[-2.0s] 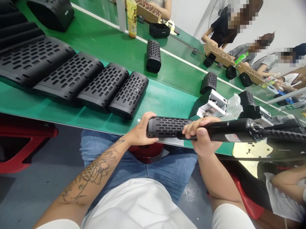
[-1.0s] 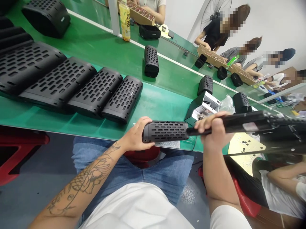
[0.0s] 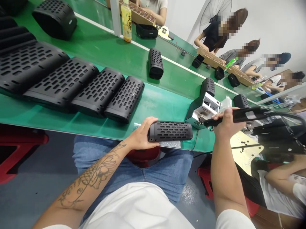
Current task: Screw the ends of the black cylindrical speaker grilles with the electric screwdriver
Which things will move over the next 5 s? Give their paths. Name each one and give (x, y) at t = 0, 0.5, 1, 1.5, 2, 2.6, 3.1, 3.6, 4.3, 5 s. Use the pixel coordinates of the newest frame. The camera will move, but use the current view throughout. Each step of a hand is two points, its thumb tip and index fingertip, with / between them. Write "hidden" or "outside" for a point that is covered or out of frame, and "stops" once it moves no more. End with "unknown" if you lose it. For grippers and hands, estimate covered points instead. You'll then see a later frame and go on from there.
black electric screwdriver: (237, 116) (222, 153) (223, 168) (216, 171) (196, 138) (184, 135) (189, 136) (254, 127) (247, 118) (229, 109)
black cylindrical speaker grille: (171, 131) (171, 133) (169, 132) (169, 132) (168, 132) (166, 132) (165, 132) (173, 87) (188, 78) (197, 82)
black cylindrical speaker grille: (155, 64) (155, 64) (155, 64) (155, 64) (155, 64) (155, 64) (155, 64) (155, 64) (155, 64) (179, 103)
left hand: (157, 144)/(158, 119) (165, 146)/(169, 137) (165, 148)/(163, 147) (162, 145)/(162, 149) (155, 145)/(157, 120) (156, 145)/(158, 122) (155, 146)/(159, 120) (172, 102)/(157, 89) (186, 82)/(180, 70) (156, 120)/(156, 102)
right hand: (227, 106)/(229, 110) (215, 160)/(210, 143) (228, 191)/(221, 161) (206, 192)/(205, 165) (174, 139)/(178, 133) (154, 141)/(164, 138) (166, 143)/(169, 136) (275, 128)/(262, 121) (253, 113)/(248, 113) (222, 101)/(219, 107)

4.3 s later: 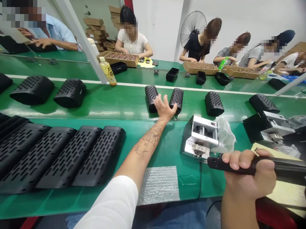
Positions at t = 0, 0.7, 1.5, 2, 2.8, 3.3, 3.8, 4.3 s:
black electric screwdriver: (258, 167) (227, 145) outside outside (255, 176) (242, 155) (261, 220) outside
black cylindrical speaker grille: (176, 101) (177, 122) stops
black cylindrical speaker grille: (152, 98) (150, 148) (155, 182) (156, 184) (159, 182) stops
left hand: (175, 105)/(165, 96) (140, 172)/(134, 152) (139, 201)/(140, 178) (140, 203)/(139, 181) (144, 201)/(143, 178) (144, 200)/(139, 176) (145, 201)/(139, 176) (146, 204)/(142, 174)
right hand: (265, 160)/(258, 154) (212, 139)/(215, 140) outside outside (238, 165)/(234, 154) (225, 147)/(227, 143) (236, 208)/(235, 183) outside

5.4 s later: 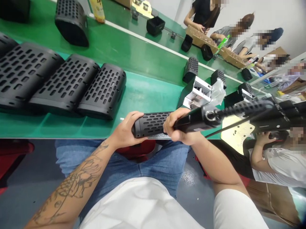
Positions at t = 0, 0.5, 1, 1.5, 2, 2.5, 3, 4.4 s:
black electric screwdriver: (196, 120) (222, 93) (221, 126) (169, 126) (160, 123) (163, 124) (224, 89) (216, 109)
black cylindrical speaker grille: (154, 124) (160, 123) (160, 122) (158, 123) (158, 123) (151, 124) (155, 123) (157, 120)
left hand: (146, 136)/(144, 114) (145, 134)/(145, 112) (148, 136)/(148, 113) (151, 137)/(149, 113) (152, 137)/(150, 114) (151, 136)/(146, 114) (160, 142)/(176, 137) (154, 131)/(163, 110)
right hand: (174, 143)/(175, 125) (212, 85)/(212, 91) (239, 150)/(205, 117) (150, 142)/(154, 124) (135, 144)/(149, 130) (142, 150)/(151, 124) (216, 81)/(214, 88) (199, 111)/(200, 112)

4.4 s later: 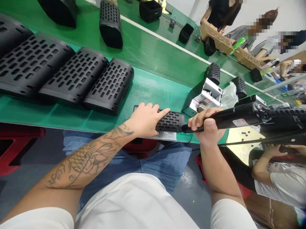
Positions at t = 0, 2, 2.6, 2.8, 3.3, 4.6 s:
black electric screwdriver: (227, 118) hidden (227, 131) (213, 123) (199, 123) (249, 114)
left hand: (157, 131)/(167, 110) (145, 130)/(141, 101) (147, 133)/(144, 104) (147, 133)/(145, 105) (148, 134)/(144, 104) (148, 137)/(145, 108)

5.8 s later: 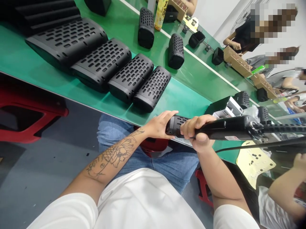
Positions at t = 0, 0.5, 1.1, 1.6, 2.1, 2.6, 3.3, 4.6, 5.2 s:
black electric screwdriver: (221, 128) (218, 131) (275, 119) (261, 126) (281, 142) (298, 167) (265, 147) (277, 134) (255, 137)
black cylindrical speaker grille: (182, 126) (176, 125) (196, 76) (212, 82) stops
black cylindrical speaker grille: (175, 51) (175, 51) (175, 51) (175, 51) (203, 72) (189, 129) stops
left hand: (174, 138)/(178, 112) (172, 138)/(178, 112) (199, 88)/(188, 75) (199, 73)/(192, 59) (194, 85)/(181, 72) (167, 133)/(174, 115) (167, 134)/(174, 115) (168, 136)/(173, 111) (170, 137)/(174, 112)
right hand: (198, 138)/(197, 130) (191, 141)/(191, 129) (269, 109)/(258, 113) (250, 122)/(245, 121) outside/(292, 137) outside/(279, 152) (258, 151)/(240, 141) (287, 129)/(266, 124) (241, 138)/(230, 132)

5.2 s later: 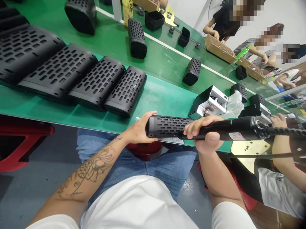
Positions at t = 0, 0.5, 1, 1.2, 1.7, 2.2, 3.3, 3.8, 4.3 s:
black electric screwdriver: (226, 130) (221, 134) (216, 132) (249, 110) (246, 112) (257, 115) (235, 112) (234, 115) (228, 113)
black cylindrical speaker grille: (169, 127) (170, 127) (168, 127) (168, 127) (168, 125) (166, 126) hidden (183, 115) (183, 115)
left hand: (156, 139)/(156, 113) (156, 140)/(157, 114) (155, 139)/(156, 114) (154, 137)/(153, 114) (154, 136)/(153, 113) (150, 134)/(149, 111) unknown
right hand: (211, 134)/(204, 127) (200, 137)/(199, 133) (198, 140)/(195, 133) (241, 100)/(234, 104) (241, 102)/(238, 105) (275, 107)/(257, 107) (252, 106)/(238, 106) (249, 108)/(236, 112) (244, 110)/(231, 108)

